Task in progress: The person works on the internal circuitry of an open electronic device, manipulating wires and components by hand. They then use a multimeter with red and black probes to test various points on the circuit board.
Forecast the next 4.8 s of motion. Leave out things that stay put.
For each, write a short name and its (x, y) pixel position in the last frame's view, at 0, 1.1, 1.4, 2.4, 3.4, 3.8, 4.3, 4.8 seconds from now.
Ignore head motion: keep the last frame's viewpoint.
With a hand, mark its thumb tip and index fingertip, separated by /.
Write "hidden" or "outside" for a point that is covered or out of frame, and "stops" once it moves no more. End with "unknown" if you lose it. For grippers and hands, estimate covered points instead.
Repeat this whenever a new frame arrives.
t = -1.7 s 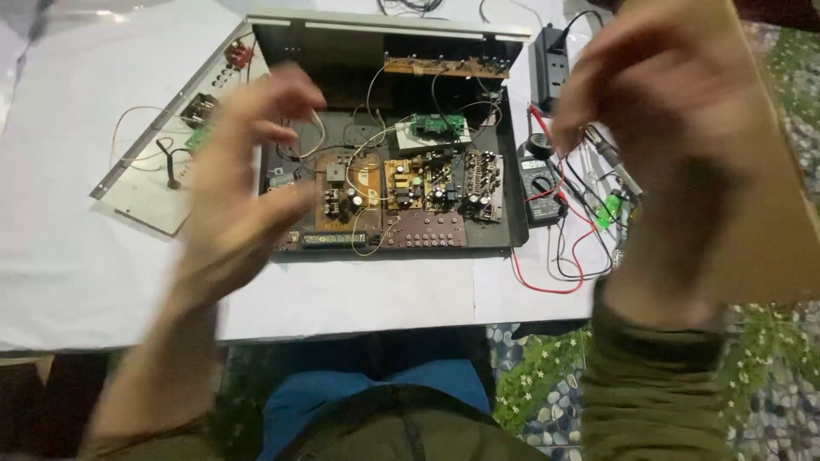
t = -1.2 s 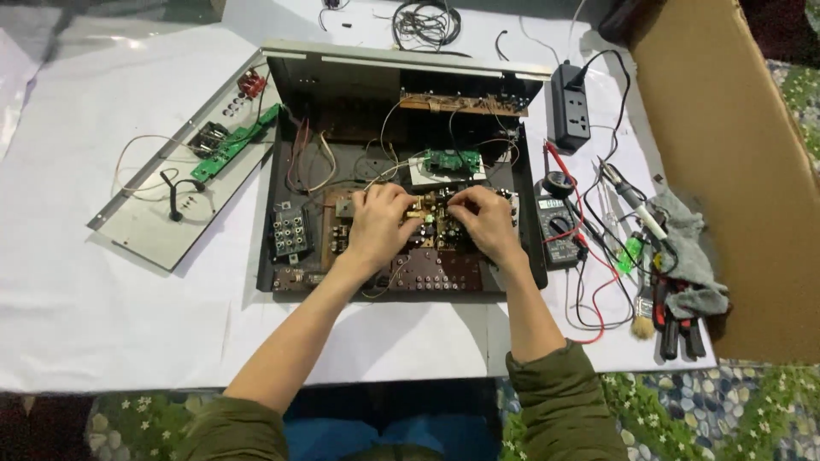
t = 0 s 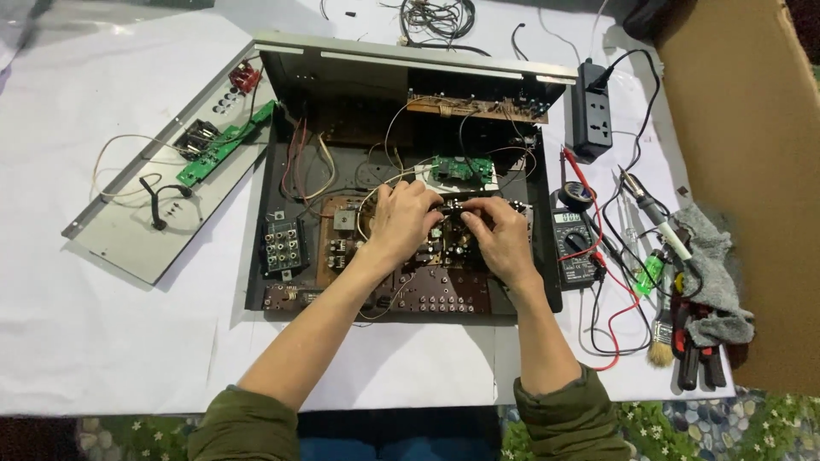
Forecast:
red multimeter probe: (575, 168) (576, 172) (528, 212) (503, 228) (532, 224) (542, 223) (538, 221) (531, 220)
left hand: (440, 218)/(439, 204) (391, 195)/(388, 181) (443, 228)/(448, 190) (420, 262)/(423, 248) (452, 265)/(452, 246) (450, 264)/(452, 246) (490, 268)/(494, 245) (497, 258)/(490, 253)
right hand: (464, 213)/(463, 205) (582, 180)/(588, 181) (551, 213)/(548, 216) (497, 218)/(488, 227) (530, 214)/(519, 222) (532, 212)/(531, 219) (527, 212)/(525, 218) (524, 211)/(521, 216)

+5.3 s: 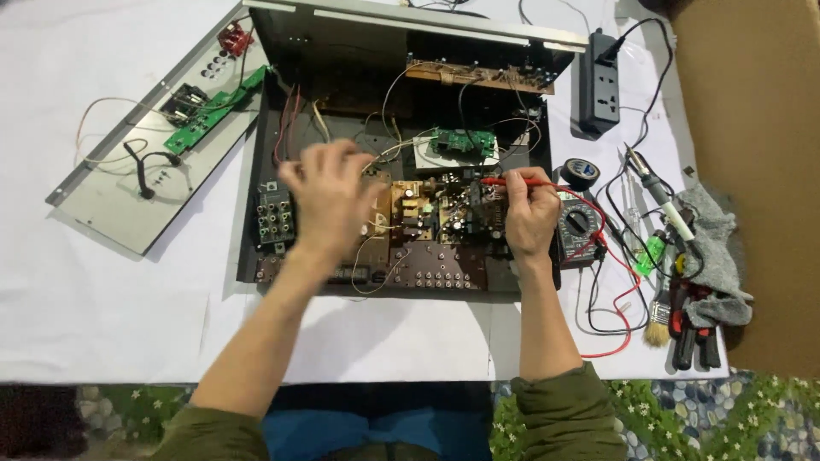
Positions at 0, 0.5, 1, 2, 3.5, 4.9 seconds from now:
red multimeter probe: (515, 182) (515, 159) (511, 165) (486, 163) (494, 193) (497, 167)
left hand: (386, 190)/(375, 165) (367, 195)/(360, 185) stops
right hand: (512, 173)/(503, 182) (510, 151)/(505, 153) (508, 159)/(501, 159) (483, 160)/(477, 155) (493, 182)/(482, 190) (492, 160)/(486, 157)

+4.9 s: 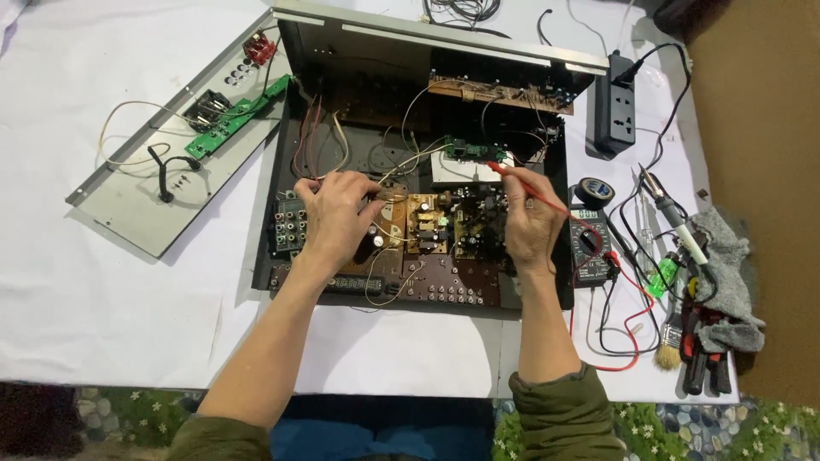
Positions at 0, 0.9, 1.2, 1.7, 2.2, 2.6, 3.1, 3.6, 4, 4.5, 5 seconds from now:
red multimeter probe: (516, 181) (543, 201) (542, 202) (543, 202) (545, 204) (546, 203) (546, 202) (545, 202) (543, 207) (542, 234) (537, 243)
right hand: (511, 174)/(505, 170) (543, 187)/(532, 197) (543, 188)/(533, 199) (543, 190)/(532, 200) (545, 191)/(533, 201) (549, 189)/(538, 200) (548, 188)/(537, 200) (549, 190)/(537, 200) (547, 195)/(536, 207) (542, 226)/(532, 227) (531, 237)/(525, 233)

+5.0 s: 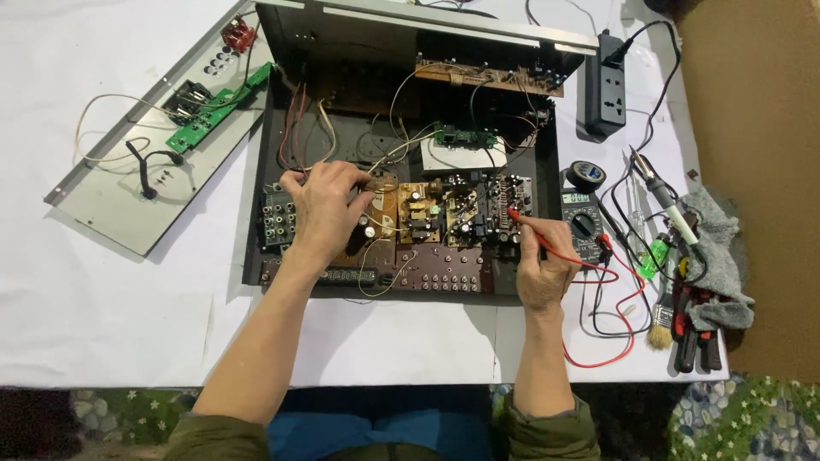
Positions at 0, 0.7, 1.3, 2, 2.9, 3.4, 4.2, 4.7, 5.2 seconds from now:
red multimeter probe: (530, 229) (526, 231) (570, 195) (527, 221) stops
left hand: (369, 196)/(367, 182) (368, 196)/(367, 183) (369, 198)/(368, 183) (369, 198)/(367, 182) (389, 212)/(382, 178) (383, 225)/(373, 201) stops
right hand: (524, 224)/(518, 220) (521, 225)/(515, 220) (574, 202)/(566, 196) (525, 215)/(521, 210) stops

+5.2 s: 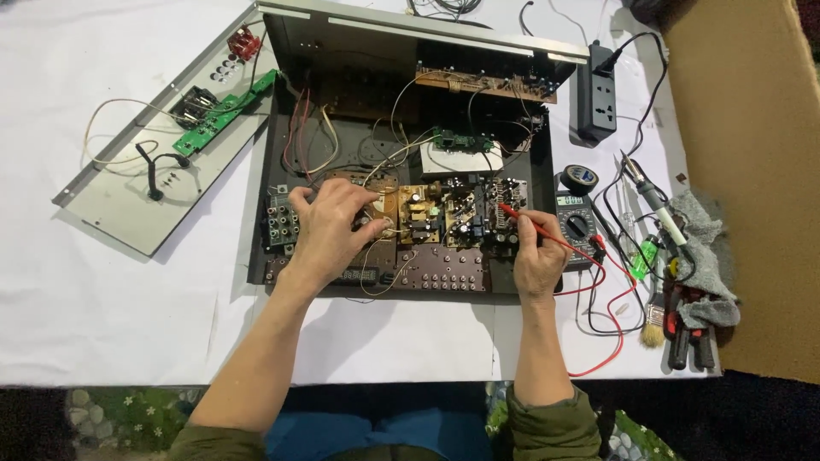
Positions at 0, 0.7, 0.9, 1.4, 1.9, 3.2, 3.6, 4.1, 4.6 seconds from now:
red multimeter probe: (527, 220) (526, 221) (526, 221) (486, 237) (462, 233) (484, 230) (486, 227) (479, 231) (474, 231)
left hand: (383, 224)/(376, 201) (383, 224)/(375, 201) (383, 224)/(375, 201) (389, 237)/(375, 201) (432, 239)/(423, 206) (428, 239)/(420, 209) (428, 238)/(418, 210) (424, 238)/(415, 208) (421, 239)/(414, 210)
right hand: (523, 214)/(517, 213) (522, 214)/(517, 213) (523, 215)/(518, 214) (484, 229)/(479, 229) (455, 230)/(450, 224) (477, 222)/(474, 220) (481, 222)/(476, 219) (471, 236)/(468, 229) (464, 228)/(463, 224)

